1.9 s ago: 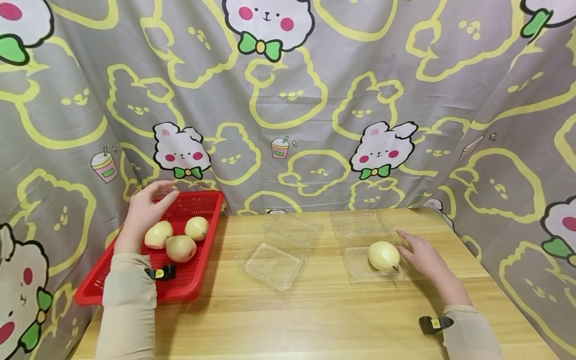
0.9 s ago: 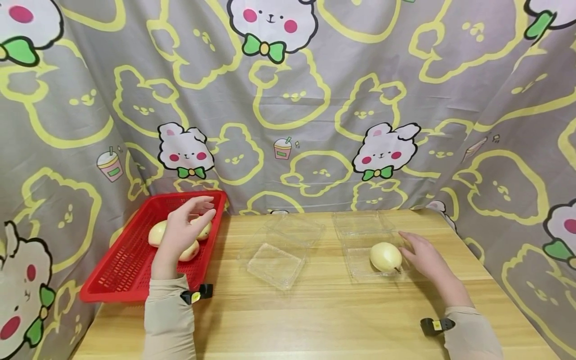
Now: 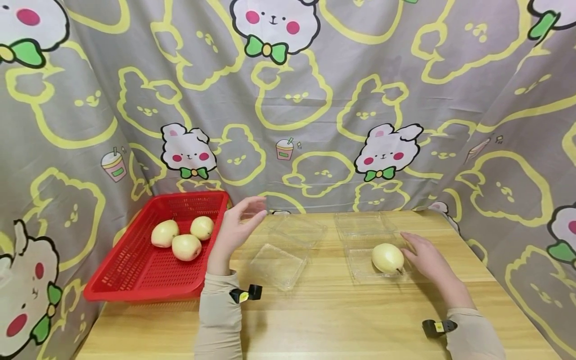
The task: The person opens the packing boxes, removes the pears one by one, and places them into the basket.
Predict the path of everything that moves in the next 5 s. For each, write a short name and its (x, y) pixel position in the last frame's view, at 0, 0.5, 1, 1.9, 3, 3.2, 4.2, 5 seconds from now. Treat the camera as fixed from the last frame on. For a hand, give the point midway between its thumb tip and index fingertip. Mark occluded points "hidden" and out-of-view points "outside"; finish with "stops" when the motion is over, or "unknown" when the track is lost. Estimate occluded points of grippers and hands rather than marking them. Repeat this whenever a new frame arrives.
left hand: (266, 207) (296, 209) (322, 214) (364, 231) (396, 249) (399, 251) stops

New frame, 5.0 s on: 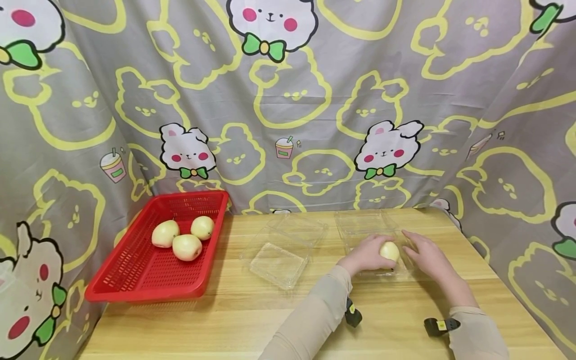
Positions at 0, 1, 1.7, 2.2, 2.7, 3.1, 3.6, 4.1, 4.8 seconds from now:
pale yellow pear: (387, 253) (384, 246) (376, 240) (369, 236) (359, 227) (350, 220) (336, 212) (319, 207) (295, 201)
left hand: (399, 253) (395, 246) (387, 238) (380, 234) (368, 225) (358, 217) (344, 209) (327, 204) (301, 198)

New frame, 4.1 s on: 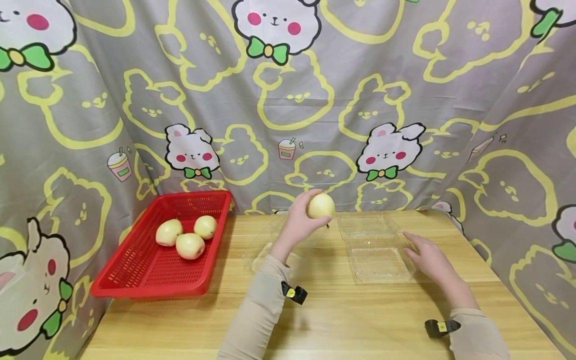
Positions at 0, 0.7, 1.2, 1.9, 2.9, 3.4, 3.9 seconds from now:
pale yellow pear: (320, 207) (297, 201) (284, 197) (259, 193) (233, 193) (218, 194) (208, 192)
left hand: (328, 205) (303, 198) (289, 194) (264, 191) (237, 190) (221, 192) (211, 189)

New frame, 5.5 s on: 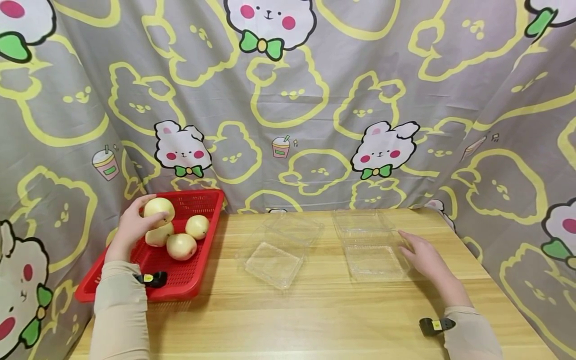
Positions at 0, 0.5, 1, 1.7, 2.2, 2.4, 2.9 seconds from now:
pale yellow pear: (158, 212) (153, 225) (152, 232) (154, 239) (158, 239) stops
left hand: (157, 203) (153, 216) (153, 223) (156, 231) (160, 233) stops

